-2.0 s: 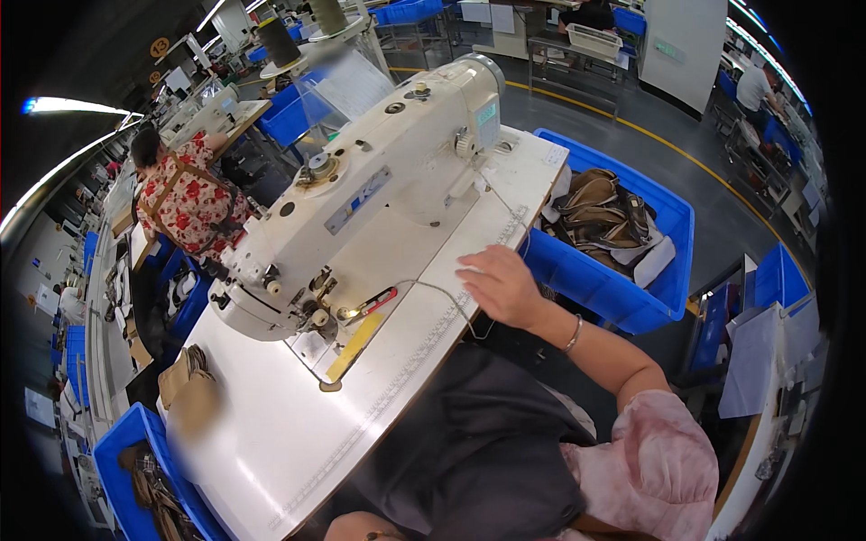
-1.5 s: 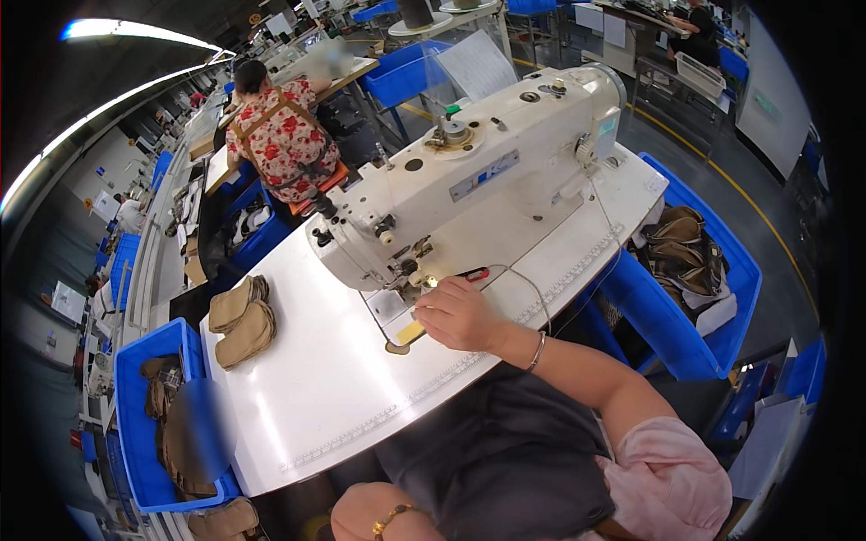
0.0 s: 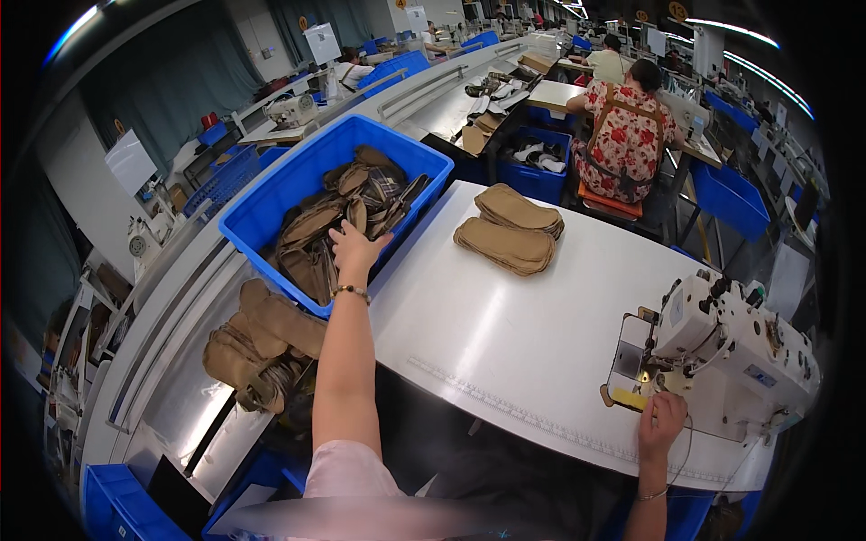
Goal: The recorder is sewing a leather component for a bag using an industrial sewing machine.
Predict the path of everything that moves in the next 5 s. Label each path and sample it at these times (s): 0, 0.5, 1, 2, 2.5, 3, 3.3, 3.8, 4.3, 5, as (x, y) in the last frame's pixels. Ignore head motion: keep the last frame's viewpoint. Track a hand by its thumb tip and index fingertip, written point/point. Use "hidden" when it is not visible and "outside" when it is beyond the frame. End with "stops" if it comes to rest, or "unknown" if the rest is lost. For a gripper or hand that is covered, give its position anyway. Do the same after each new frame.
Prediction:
small bundle of plaid bag pieces: (380, 189) (377, 189) (337, 158) (444, 286) (433, 297) stops
large bundle of plaid and tan bag pieces: (314, 223) (314, 223) (314, 223) (314, 223) (314, 223) (299, 226) (309, 212) (317, 204) (378, 185) (425, 261)
left hand: (390, 236)/(342, 223) (389, 218)/(373, 210) (323, 155)/(330, 150) (434, 270)/(428, 252) (358, 259)/(308, 237) (311, 249)/(299, 252) (311, 236)/(286, 227) (314, 236)/(301, 232) (359, 213)/(361, 184) (412, 292)/(404, 254)

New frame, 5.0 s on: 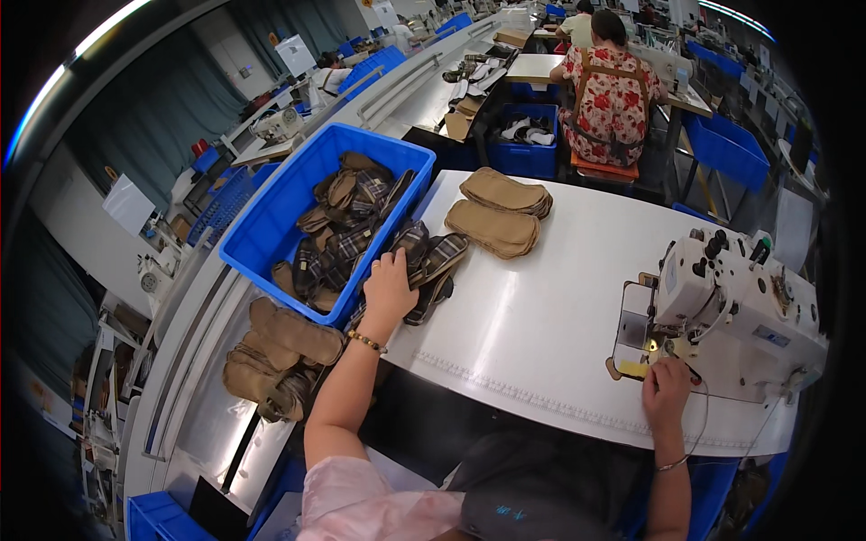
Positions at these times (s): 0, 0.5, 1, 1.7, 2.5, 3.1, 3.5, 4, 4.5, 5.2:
large bundle of plaid and tan bag pieces: (418, 257) (416, 261) (405, 271) stops
single plaid zippered bag piece: hidden hidden (536, 355) (595, 407) (591, 434) (597, 437) (599, 438) (585, 452) (578, 449) (571, 459)
tan oblong panel: hidden hidden hidden (477, 222) (604, 362) (585, 356) stops
left hand: (413, 287)/(399, 252) (401, 282)/(392, 269) (521, 372)/(532, 370) (499, 238)/(504, 230) (561, 382)/(580, 378) (599, 385)/(599, 368) (576, 426)/(567, 433) (589, 444)/(582, 450) (588, 427)/(576, 443) (567, 451)/(567, 450)
right hand: (650, 373)/(655, 372) (650, 372)/(654, 369) (614, 388)/(618, 381) (627, 404)/(633, 388) (613, 431)/(615, 411) (613, 438)/(615, 417) (620, 452)/(632, 419) (585, 464)/(593, 461) (582, 456)/(589, 454) (571, 471)/(578, 465)

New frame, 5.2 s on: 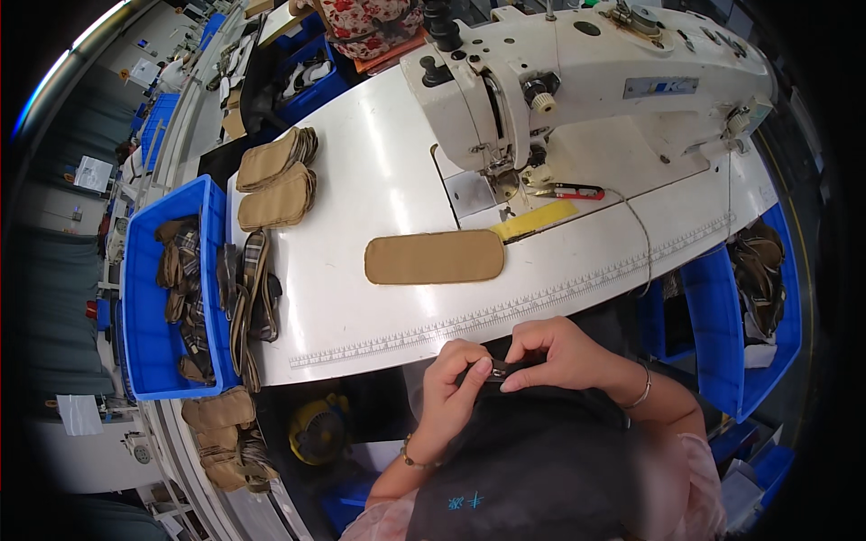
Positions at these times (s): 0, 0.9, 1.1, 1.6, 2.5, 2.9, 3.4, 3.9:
single plaid zippered bag piece: (501, 371) (501, 372) (488, 376) (441, 319) (435, 260) (434, 255) (441, 261) (446, 259)
tan oblong panel: (434, 257) (434, 257) (434, 257) (434, 255) (416, 231) (389, 232) stops
left hand: (490, 364)/(492, 362) (469, 368)/(483, 371) (462, 368)/(471, 365) (445, 288)/(449, 286) (481, 217)/(486, 219) (481, 218)/(482, 201) (477, 220)/(478, 212) (478, 210)/(476, 197)
right hand: (506, 386)/(512, 373) (493, 358)/(504, 368) (484, 359)/(489, 367) (513, 276)/(502, 254) (509, 260)/(501, 244) (513, 246)/(517, 242) (514, 252)/(502, 234) (519, 250)/(505, 234)

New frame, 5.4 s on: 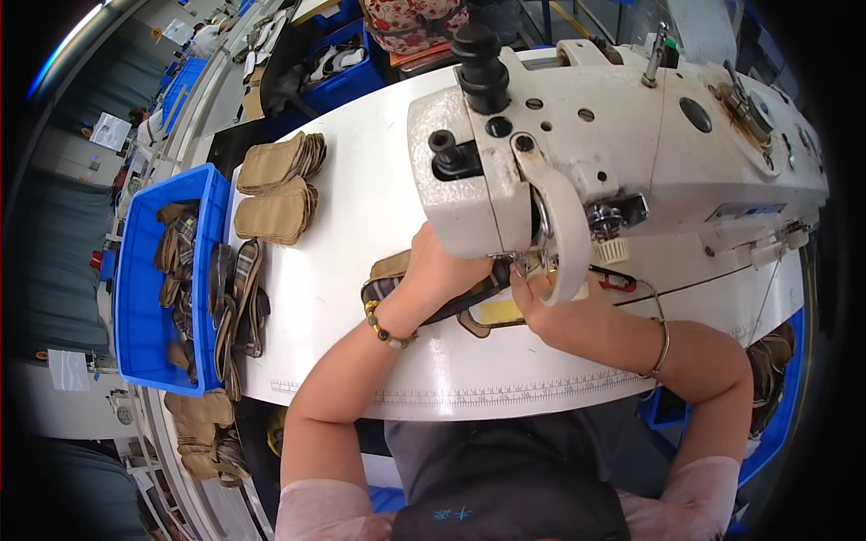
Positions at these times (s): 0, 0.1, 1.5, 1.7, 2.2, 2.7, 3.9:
single plaid zippered bag piece: (449, 300) (450, 300) (453, 280) stops
left hand: (486, 247)/(499, 225) (487, 242)/(499, 217) (488, 265)/(491, 240) (494, 284)/(501, 261) (489, 256)/(494, 238) (492, 273)/(497, 249) (493, 275)/(495, 249)
right hand: (553, 288)/(522, 270) (563, 268)/(524, 264) (523, 277)/(524, 269) (518, 273)/(524, 259) (535, 267)/(515, 248) (541, 265)/(511, 245) (535, 290)/(527, 276)

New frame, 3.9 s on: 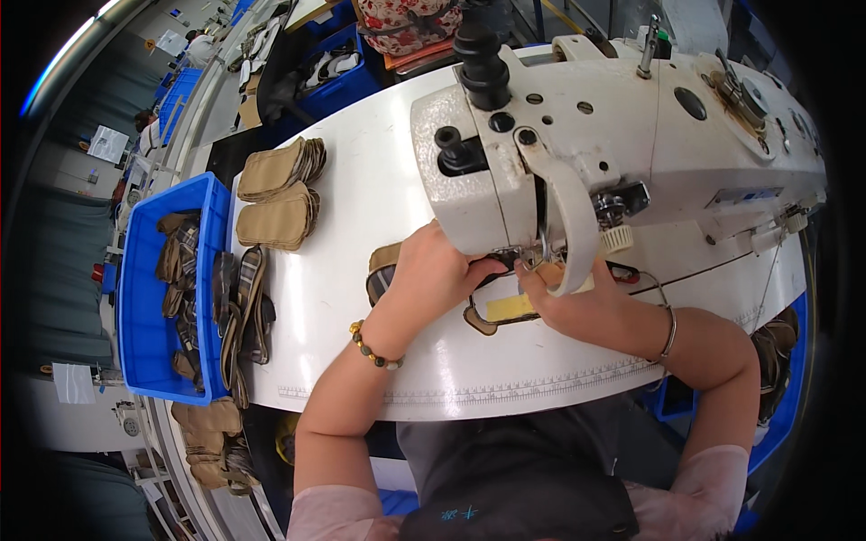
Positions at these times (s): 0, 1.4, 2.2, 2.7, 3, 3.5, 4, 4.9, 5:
single plaid zippered bag piece: (453, 275) (466, 336) (491, 340) (501, 336) (485, 338) (480, 325) (493, 339) (496, 311) (496, 312)
tan oblong panel: (387, 257) (447, 332) (456, 348) (468, 340) (463, 327) (504, 370) (505, 389) (504, 357) (496, 343)
left hand: (497, 273)/(498, 246) (498, 258)/(475, 244) (501, 255)/(494, 231) (497, 252)/(484, 225) (483, 252)/(478, 231) (456, 264)/(453, 257) (476, 315)/(511, 283) (485, 355)/(507, 302) (491, 348)/(509, 302)
right hand: (538, 286)/(530, 272) (523, 340)/(515, 329) (531, 312)/(521, 290) (535, 300)/(533, 286) (518, 388)/(527, 355) (531, 355)/(529, 332) (533, 365)/(530, 337) (531, 342)/(533, 319) (535, 352)/(535, 324)

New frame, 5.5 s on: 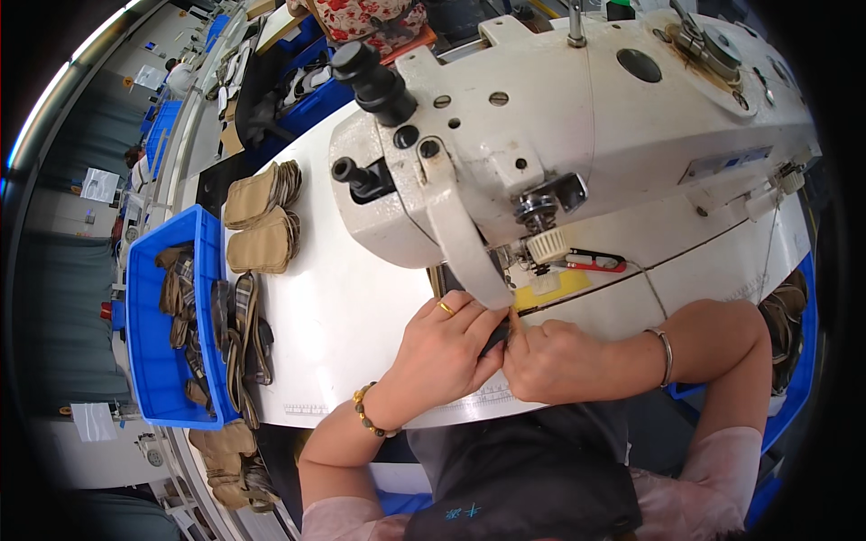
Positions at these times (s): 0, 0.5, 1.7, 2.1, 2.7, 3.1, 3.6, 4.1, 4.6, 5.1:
single plaid zippered bag piece: (476, 311) (479, 302) (483, 277) (478, 271) (486, 274) (482, 269) (483, 280) stops
left hand: (492, 347)/(500, 306) (484, 307)/(490, 272) (469, 290)/(477, 264) (459, 281)/(464, 265) (470, 286)/(475, 263) (466, 277)/(469, 260) (476, 294)/(476, 265) (477, 293)/(487, 267) (482, 292)/(486, 269) (489, 293)/(489, 273)
right hand: (526, 360)/(534, 347) (524, 335)/(524, 315) (513, 273)/(516, 268) (513, 276)/(514, 270) (505, 272)/(514, 269) (521, 281)/(519, 279) (511, 267)/(514, 268) (536, 308)/(528, 292) (520, 317)/(529, 314) (527, 324)/(533, 320)

